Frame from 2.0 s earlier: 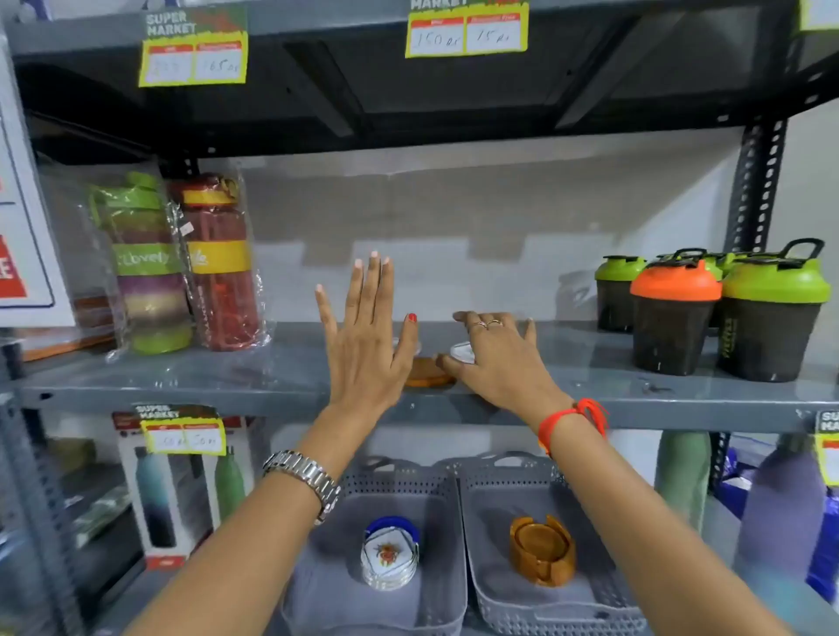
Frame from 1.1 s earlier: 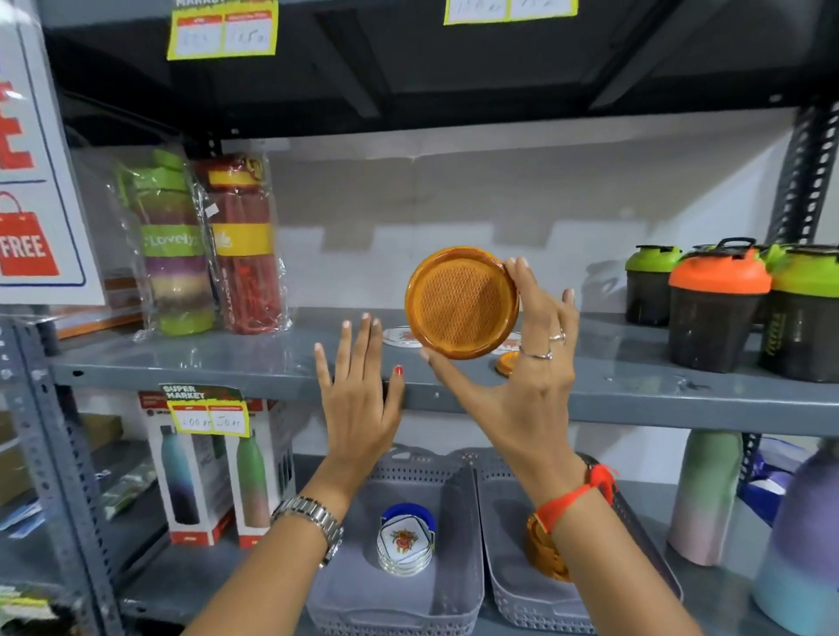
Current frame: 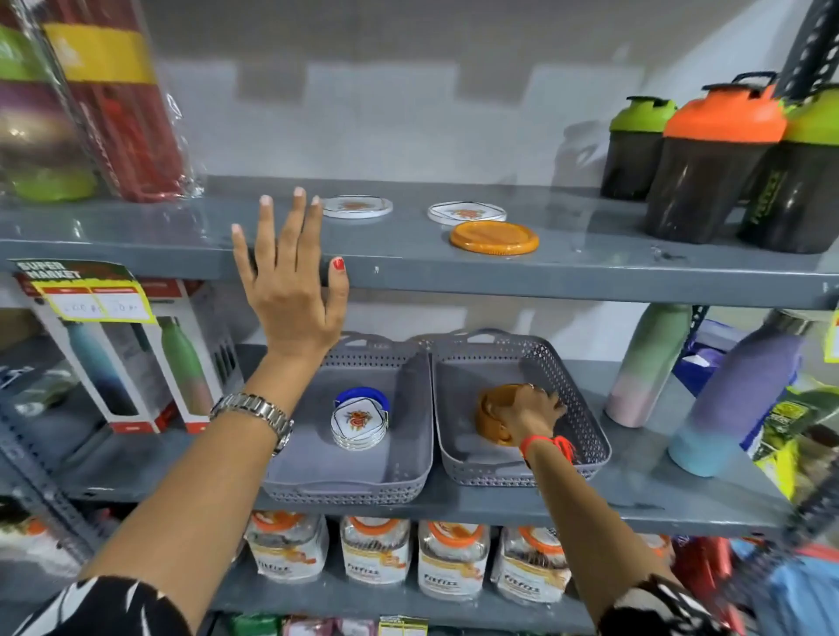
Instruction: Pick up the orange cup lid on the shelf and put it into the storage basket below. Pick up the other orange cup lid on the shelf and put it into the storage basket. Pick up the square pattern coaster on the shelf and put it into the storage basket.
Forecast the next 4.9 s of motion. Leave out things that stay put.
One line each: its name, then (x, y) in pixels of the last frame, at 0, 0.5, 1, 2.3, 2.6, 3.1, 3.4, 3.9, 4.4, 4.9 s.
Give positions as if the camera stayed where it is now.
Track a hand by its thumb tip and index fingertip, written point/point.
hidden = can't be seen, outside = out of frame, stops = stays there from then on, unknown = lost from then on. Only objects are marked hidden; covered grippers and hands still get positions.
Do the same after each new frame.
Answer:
round orange cup lid: (494, 237) (494, 237) (487, 228) (465, 150) (453, 340) (502, 400) stops
white floral square-pattern coaster: (467, 212) (467, 212) (467, 212) (467, 212) (467, 212) (467, 212) (467, 212) (467, 212) (453, 212) (439, 177)
right hand: (494, 403)/(524, 395) (489, 401)/(504, 406) (461, 243)/(469, 237) (417, 221)/(517, 128) (425, 377)/(472, 321) (482, 403)/(508, 401) (490, 404)/(508, 413) (471, 359)/(474, 353) (435, 193)/(474, 178) (405, 201)/(476, 135)

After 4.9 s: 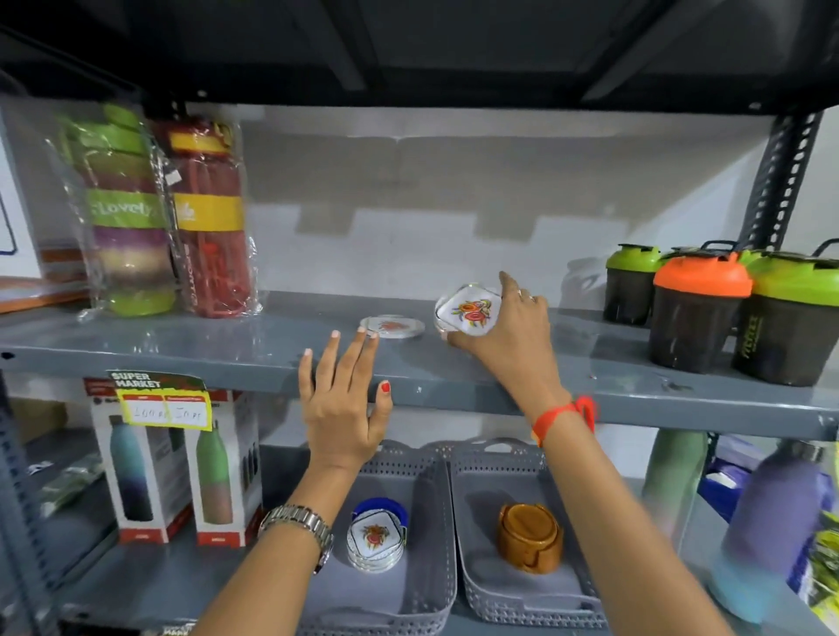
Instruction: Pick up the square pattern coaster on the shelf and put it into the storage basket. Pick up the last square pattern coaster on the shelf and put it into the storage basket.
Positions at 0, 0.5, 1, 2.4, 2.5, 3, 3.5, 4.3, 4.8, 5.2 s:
white floral square-pattern coaster: (471, 312) (464, 264) (419, 492) (372, 524) (372, 524) (372, 524) (372, 524) (372, 524) hidden hidden
white floral square-pattern coaster: (392, 327) (392, 327) (392, 327) (392, 327) (392, 327) (382, 324) (414, 308) (460, 287) (383, 529) (357, 531)
right hand: (443, 331)/(500, 281) (425, 316)/(529, 230) (390, 547)/(442, 469) (387, 471)/(394, 495) (406, 425)/(413, 455) (363, 326)/(405, 317) (388, 322)/(438, 271) (404, 339)/(514, 232) (362, 565)/(397, 493) (336, 552)/(367, 537)

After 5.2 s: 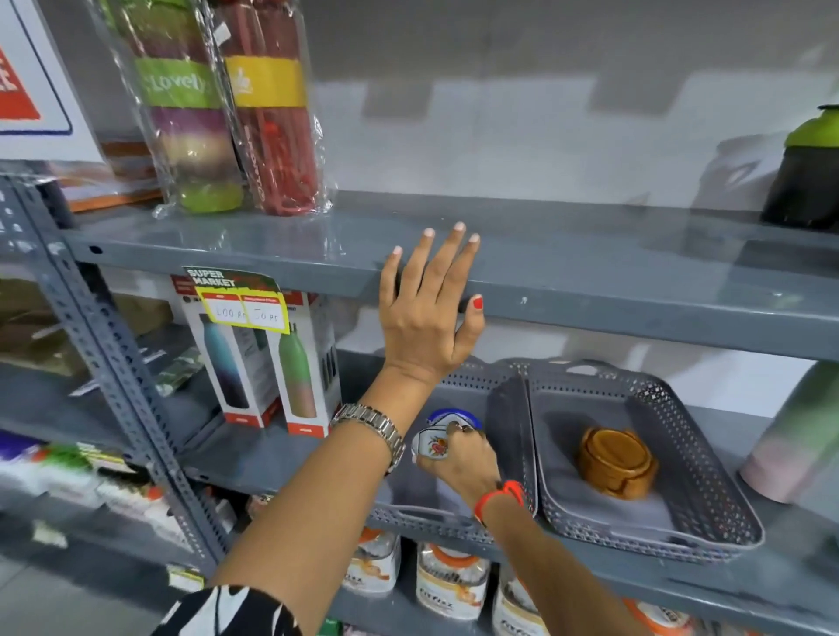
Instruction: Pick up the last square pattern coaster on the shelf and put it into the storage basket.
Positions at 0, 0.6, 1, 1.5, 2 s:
white floral square-pattern coaster: (439, 443) (445, 433) (448, 430) (461, 433) (461, 433)
right hand: (414, 455)/(443, 444) (428, 451)/(464, 410) (445, 461)/(460, 416) (563, 425)/(575, 414) (592, 463)/(598, 455)

